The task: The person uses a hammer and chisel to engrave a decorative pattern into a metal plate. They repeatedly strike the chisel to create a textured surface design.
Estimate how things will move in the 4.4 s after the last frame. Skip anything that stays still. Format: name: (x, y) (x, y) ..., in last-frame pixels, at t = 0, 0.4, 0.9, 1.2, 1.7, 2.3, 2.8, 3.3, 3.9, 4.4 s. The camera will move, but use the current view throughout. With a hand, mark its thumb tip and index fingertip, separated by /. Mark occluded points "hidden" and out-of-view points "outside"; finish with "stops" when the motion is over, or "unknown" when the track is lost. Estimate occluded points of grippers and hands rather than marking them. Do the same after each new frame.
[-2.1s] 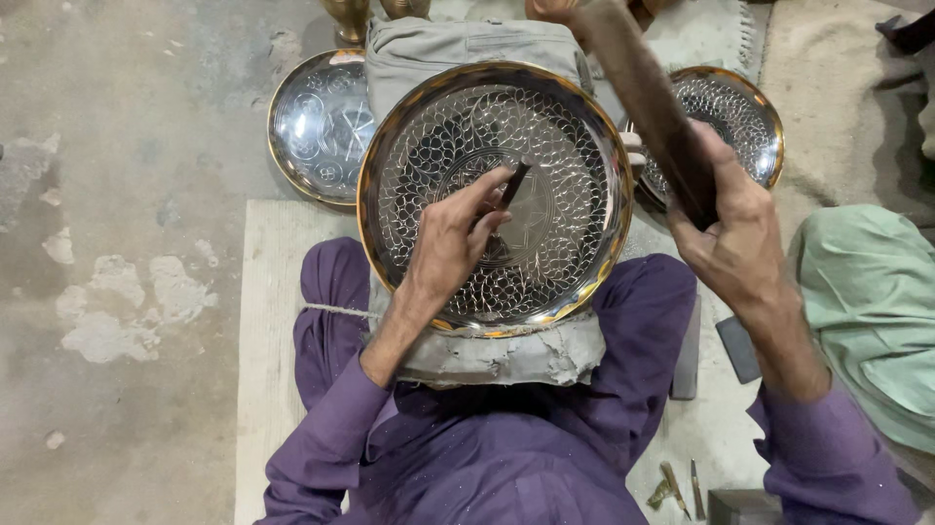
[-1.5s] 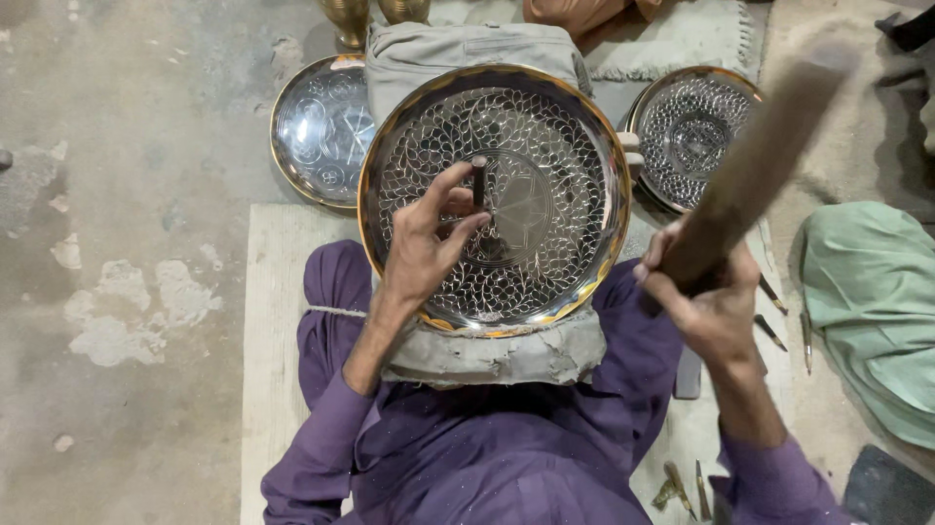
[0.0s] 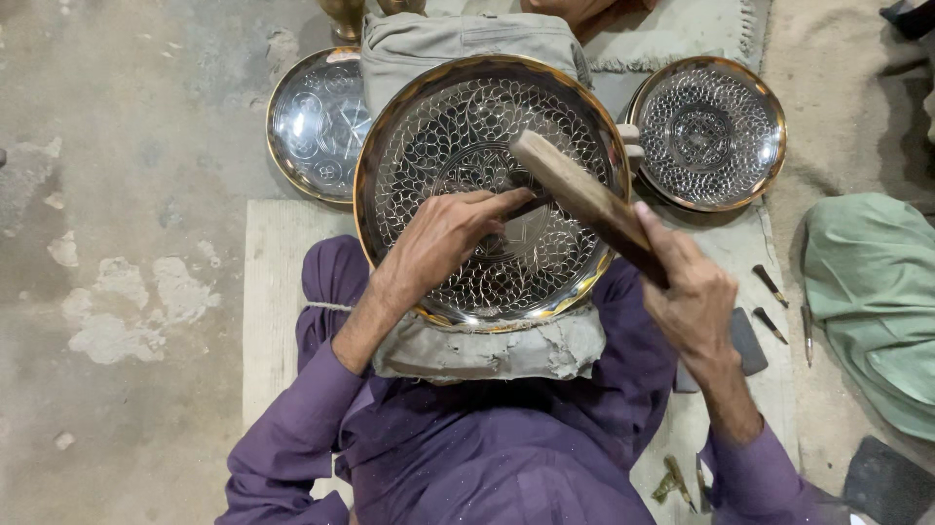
wooden stick mallet: (602, 211) (617, 132) (580, 128) (579, 177) (613, 162) (636, 140) (648, 115) (658, 142) (615, 226) (626, 297)
dark metal chisel: (523, 209) (496, 193) (488, 194) (503, 200) (502, 190) (510, 195) (512, 194) (520, 200) (532, 220) (547, 256)
left hand: (500, 227)/(528, 187) (489, 217)/(491, 172) (487, 221)/(485, 180) (493, 224)/(500, 182) (500, 219)/(499, 171) (502, 220)/(509, 173) (502, 218)/(512, 174) (503, 227)/(519, 179) (506, 236)/(545, 200) (513, 247)/(555, 241)
right hand: (651, 270)/(657, 207) (655, 224)/(648, 145) (650, 199)/(624, 128) (658, 236)/(634, 147) (654, 238)/(659, 164) (660, 238)/(664, 163) (657, 225)/(663, 153) (657, 245)/(667, 170) (643, 290)/(657, 240) (631, 289)/(646, 278)

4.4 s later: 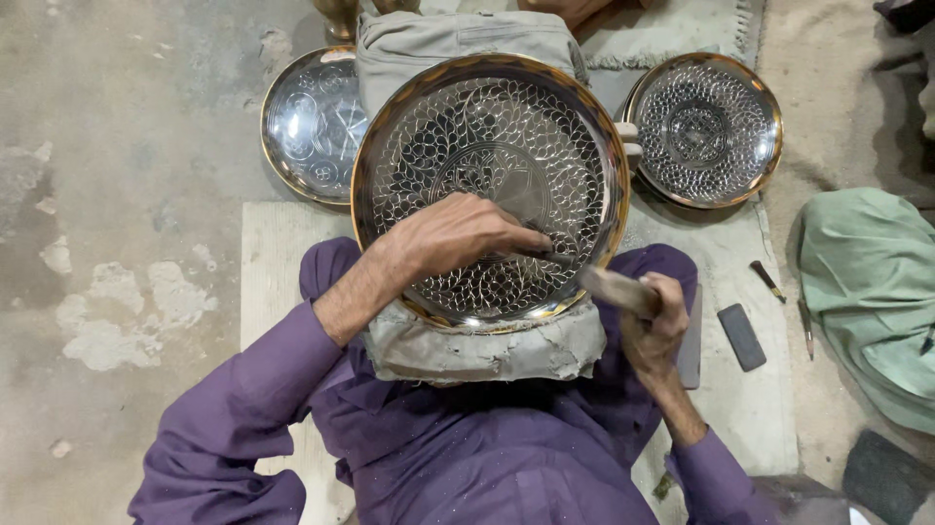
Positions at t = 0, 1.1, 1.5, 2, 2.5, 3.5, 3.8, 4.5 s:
wooden stick mallet: (625, 295) (666, 174) (586, 154) (564, 147) (566, 127) (599, 133) (612, 218) (620, 239)
dark metal chisel: (546, 255) (477, 189) (468, 199) (471, 203) (496, 194) (512, 200) (540, 221) (546, 227)
left hand: (512, 246)/(553, 240) (492, 210)/(476, 172) (490, 220)/(461, 180) (489, 218)/(464, 186) (493, 219)/(490, 180) (504, 224)/(513, 184) (505, 235)/(548, 199) (514, 236)/(551, 207)
right hand: (629, 287)/(644, 275) (657, 257)/(691, 207) (653, 221)/(654, 147) (622, 158)/(566, 101) (647, 178)/(623, 105) (663, 214)/(642, 137) (660, 270)/(673, 208) (644, 288)/(663, 249)

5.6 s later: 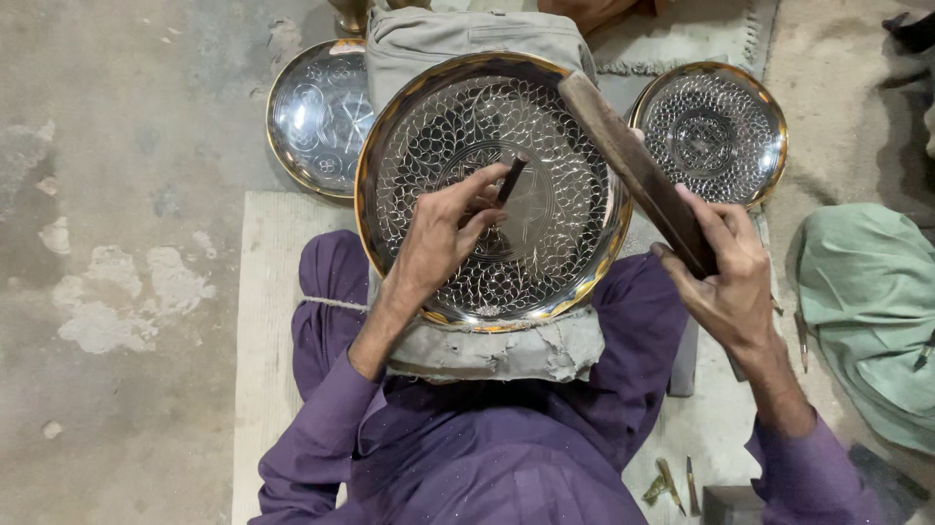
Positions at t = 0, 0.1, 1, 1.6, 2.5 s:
wooden stick mallet: (643, 178) (635, 173) (607, 134) (623, 163) (498, 127)
dark metal chisel: (508, 184) (507, 185) (509, 187) (502, 191) (468, 206)
left hand: (500, 214)/(508, 168) (499, 215)/(507, 167) (498, 216)/(502, 169) (495, 221)/(497, 175) (490, 226)/(462, 191)
right hand: (657, 252)/(681, 186) (664, 247)/(682, 179) (668, 196)/(658, 122) (662, 191)/(638, 128) (610, 169)/(551, 108)

